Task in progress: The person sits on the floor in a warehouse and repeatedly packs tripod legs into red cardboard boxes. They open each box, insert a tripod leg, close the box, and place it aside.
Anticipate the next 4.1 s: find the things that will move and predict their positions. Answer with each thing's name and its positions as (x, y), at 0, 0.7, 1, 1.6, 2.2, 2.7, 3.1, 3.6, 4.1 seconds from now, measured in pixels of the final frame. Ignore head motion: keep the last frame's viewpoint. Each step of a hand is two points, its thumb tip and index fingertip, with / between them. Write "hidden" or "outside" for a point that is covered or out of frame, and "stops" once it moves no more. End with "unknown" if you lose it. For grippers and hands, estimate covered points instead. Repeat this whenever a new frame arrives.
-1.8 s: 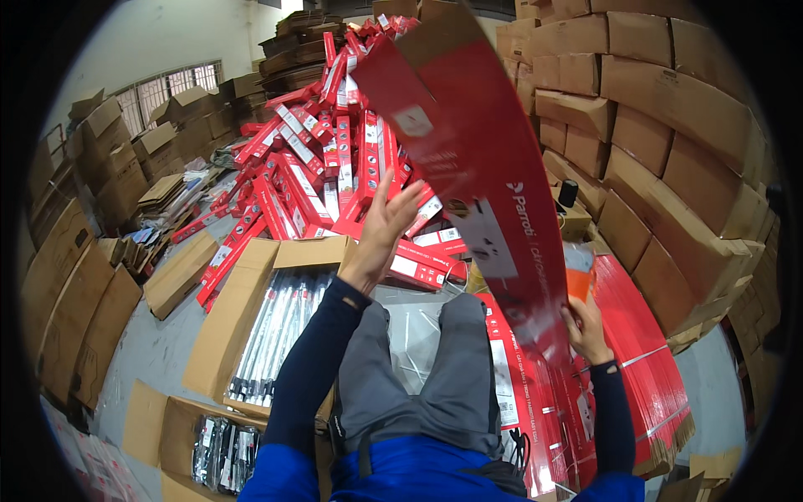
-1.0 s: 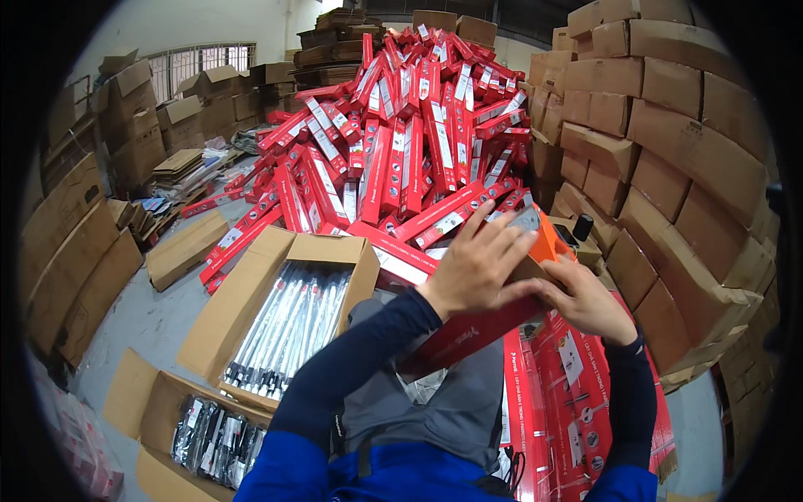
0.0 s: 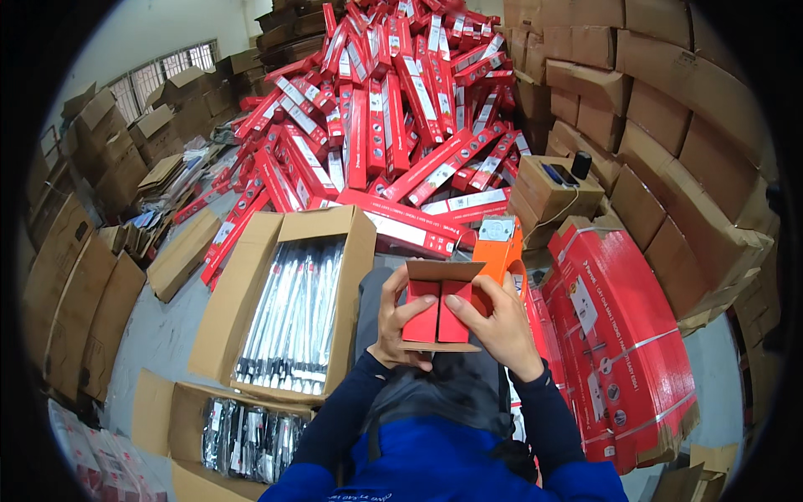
long red cardboard box: (438, 311) (426, 328) (418, 356) (433, 330) (439, 334) (344, 317) (555, 277) (452, 278) (473, 280)
orange tape dispenser: (497, 254) (490, 262) (442, 330) (493, 333) (501, 320) (506, 250) (497, 280) (489, 306) hidden
left hand: (434, 371)/(428, 293) (388, 327)/(401, 310) (348, 326)/(398, 302) (408, 317)/(408, 328) (416, 322)/(428, 298) (314, 323)/(317, 279) (418, 306)/(446, 304) (457, 326)/(403, 271) (238, 406)/(237, 410)
right hand: (454, 307)/(468, 287) (507, 273)/(502, 213) (452, 356)/(432, 292) (493, 345)/(487, 307) (495, 314)/(495, 306) (492, 257)/(530, 239) (596, 302)/(580, 281) (507, 291)/(489, 289) (493, 285)/(487, 279)

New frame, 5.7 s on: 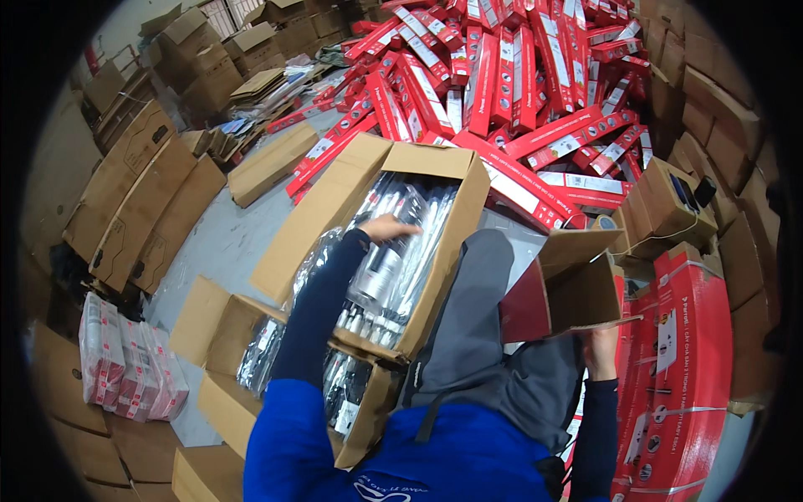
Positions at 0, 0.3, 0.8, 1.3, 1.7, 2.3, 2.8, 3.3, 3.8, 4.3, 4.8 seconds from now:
long red cardboard box: (561, 291) (561, 296) (557, 284) (537, 278) (545, 280) (548, 285) (549, 285) (552, 297) (540, 311) (540, 321) (530, 337)
orange tape dispenser: hidden (610, 256) (622, 182) (599, 177) (599, 180) (599, 185) (599, 189) (626, 276) (610, 272) (639, 262) (571, 324)
plastic-wrapped pole and black head set: (376, 270) (414, 267) (356, 122) (633, 44) (605, 65) (703, 180) (572, 190) (538, 294) hidden hidden hidden
left hand: (417, 233)/(393, 239) (441, 237)/(441, 249) (310, 71)/(344, 70) unknown
right hand: (591, 304)/(588, 290) (598, 291)/(588, 281) (613, 232)/(599, 214) (581, 188)/(564, 199) (578, 198)/(561, 195) (589, 199)/(574, 190) (585, 187)/(571, 197) (619, 291)/(605, 280) (565, 305)/(576, 292) (647, 290)/(673, 231) (583, 365)/(580, 279)

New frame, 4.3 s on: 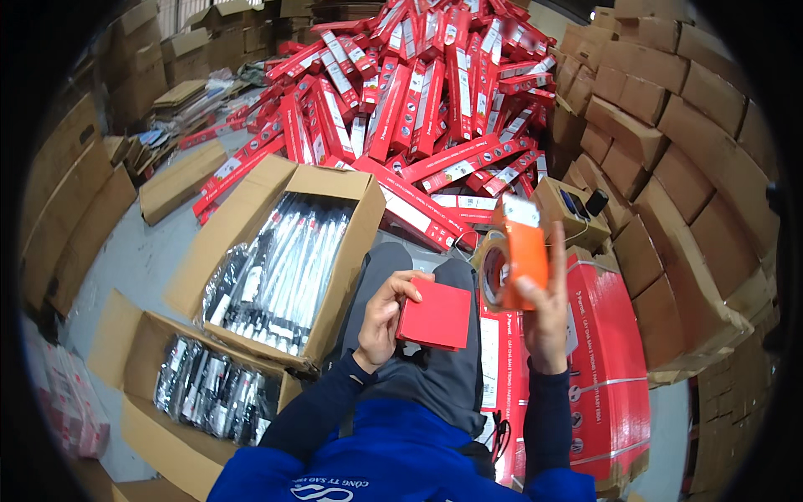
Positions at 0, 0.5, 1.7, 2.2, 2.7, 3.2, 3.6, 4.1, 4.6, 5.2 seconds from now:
long red cardboard box: (434, 316) (426, 330) (435, 316) (427, 317) outside outside hidden hidden hidden hidden
long red cardboard box: hidden hidden hidden hidden hidden (492, 329) (497, 328) (543, 190) (457, 185) (491, 242)
orange tape dispenser: (517, 255) (458, 304) (500, 332) (475, 251) (526, 268) (516, 374) (514, 367) (586, 274) (547, 225) (560, 173)
left hand: (408, 312)/(418, 298) (386, 274)/(426, 265) (411, 297)/(429, 278) (431, 375)/(402, 278) (456, 54)/(450, 15) (414, 270)/(404, 253) (411, 269)/(402, 254) (468, 188)/(458, 167) (473, 239)/(462, 201) (536, 265)/(486, 249)
right hand: (525, 273)/(549, 229) (473, 332)/(462, 270) (489, 328)/(486, 320) (461, 259)/(494, 248) (517, 278)/(548, 260) (471, 383)/(500, 379) (481, 376)/(496, 374) (562, 303)/(567, 284) (557, 231)/(522, 216) (535, 217)/(532, 209)

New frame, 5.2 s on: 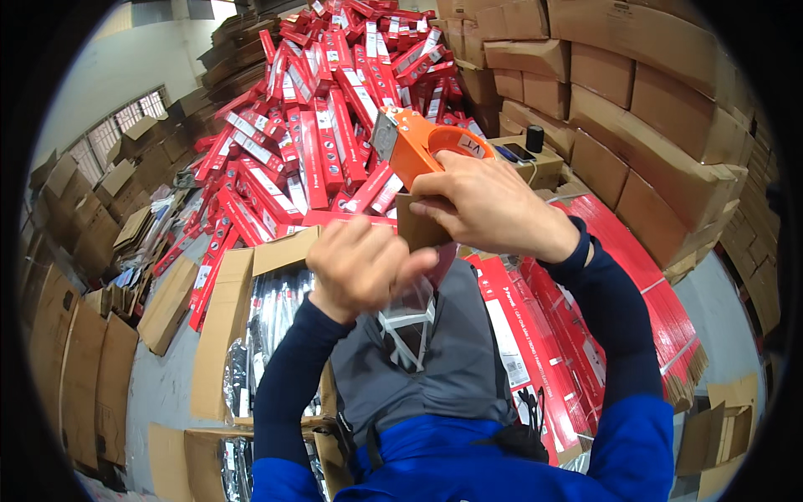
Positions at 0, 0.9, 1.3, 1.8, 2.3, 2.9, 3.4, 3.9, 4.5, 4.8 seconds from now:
long red cardboard box: (414, 245) (406, 312) (400, 337) (398, 369) (410, 337) (406, 341) (315, 271) (506, 247) (418, 290) (423, 298)
orange tape dispenser: (427, 151) (441, 245) (417, 265) (410, 343) (467, 332) (460, 266) (475, 266) (466, 291) (457, 315) (466, 318)
plastic-wrapped pole and black head set: hidden hidden hidden hidden hidden hidden hidden hidden (245, 370) (274, 348)
left hand: (438, 254)/(384, 265) (384, 319)/(365, 287) (343, 345)/(387, 326) (358, 338)/(365, 356) (394, 318)/(404, 315) (403, 347)/(384, 308) (245, 353)/(244, 314) (450, 334)/(374, 261) (276, 333)/(253, 331) (263, 341)/(262, 341)
right hand: (422, 207)/(421, 199) (428, 293)/(423, 282) (439, 269)/(419, 202) (419, 362)/(393, 312) (480, 337)/(462, 303) (463, 261)/(466, 247) (473, 264)/(479, 242) (473, 314)/(479, 286) (467, 292)/(452, 287) (468, 297)/(459, 289)

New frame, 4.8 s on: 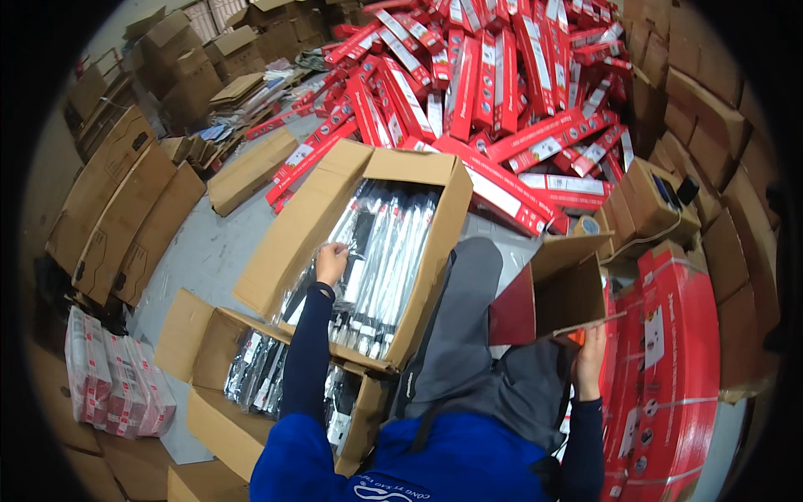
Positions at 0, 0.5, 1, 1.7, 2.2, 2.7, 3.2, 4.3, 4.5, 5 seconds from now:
long red cardboard box: (552, 295) (551, 297) (552, 293) (535, 289) (525, 309) (528, 316) (539, 326) (538, 323) (540, 330) (530, 360)
orange tape dispenser: (576, 336) (586, 316) (616, 255) (599, 190) (590, 191) (585, 201) (611, 214) (600, 288) (637, 280) (578, 334)
plastic-wrapped pole and black head set: (355, 261) (387, 279) (395, 214) outside (677, 176) (578, 197) (601, 263) hidden hidden hidden
left hand: (346, 248)/(344, 247) (403, 268)/(374, 256) (385, 226)/(403, 227) unknown
right hand: (591, 318)/(584, 303) (588, 323)/(581, 307) (620, 273)/(606, 252) (581, 224)/(575, 240) (574, 217)/(565, 237) (566, 232)/(563, 250) (589, 246)/(582, 261) (566, 320)/(585, 278) (637, 311)/(674, 254) (589, 369)/(583, 287)

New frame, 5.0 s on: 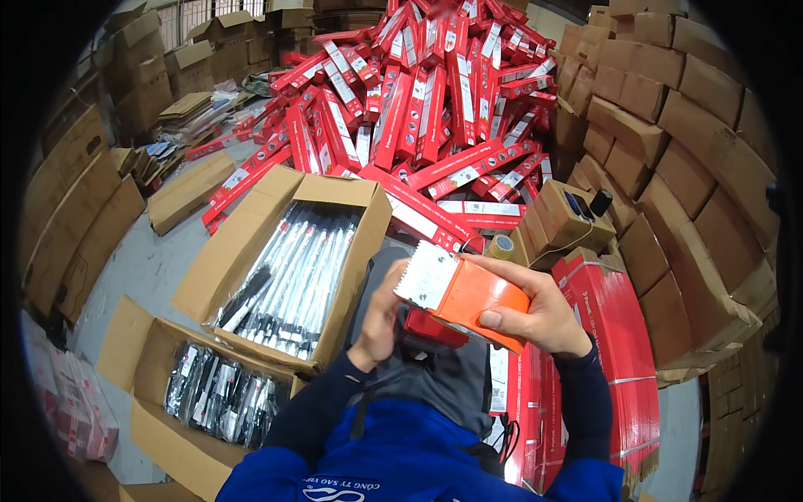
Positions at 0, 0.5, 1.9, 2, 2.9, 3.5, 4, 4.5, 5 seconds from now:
long red cardboard box: (433, 329) (436, 333) (423, 295) (410, 276) hidden hidden hidden hidden hidden
long red cardboard box: hidden hidden hidden hidden (541, 367) (530, 361) (536, 387) (540, 398) (573, 294)
orange tape dispenser: (467, 295) (482, 304) (477, 268) (483, 268) (523, 383) (555, 373) (573, 381) (576, 394) (605, 332)
left hand: (384, 282)/(425, 264) (384, 276)/(378, 307) (433, 359)/(393, 245) (424, 355)/(380, 237) (418, 278)/(409, 265) (415, 272)/(407, 261) (417, 265)/(411, 258) (418, 267)/(412, 259) (425, 254)/(424, 240)
right hand: (480, 320)/(468, 261) (491, 313)/(478, 279) (468, 268)/(497, 260) (474, 271)/(503, 263) (479, 400)/(507, 391) (530, 387)/(537, 377) (559, 389)/(560, 384) (561, 400)/(562, 398) (586, 342)/(591, 334)

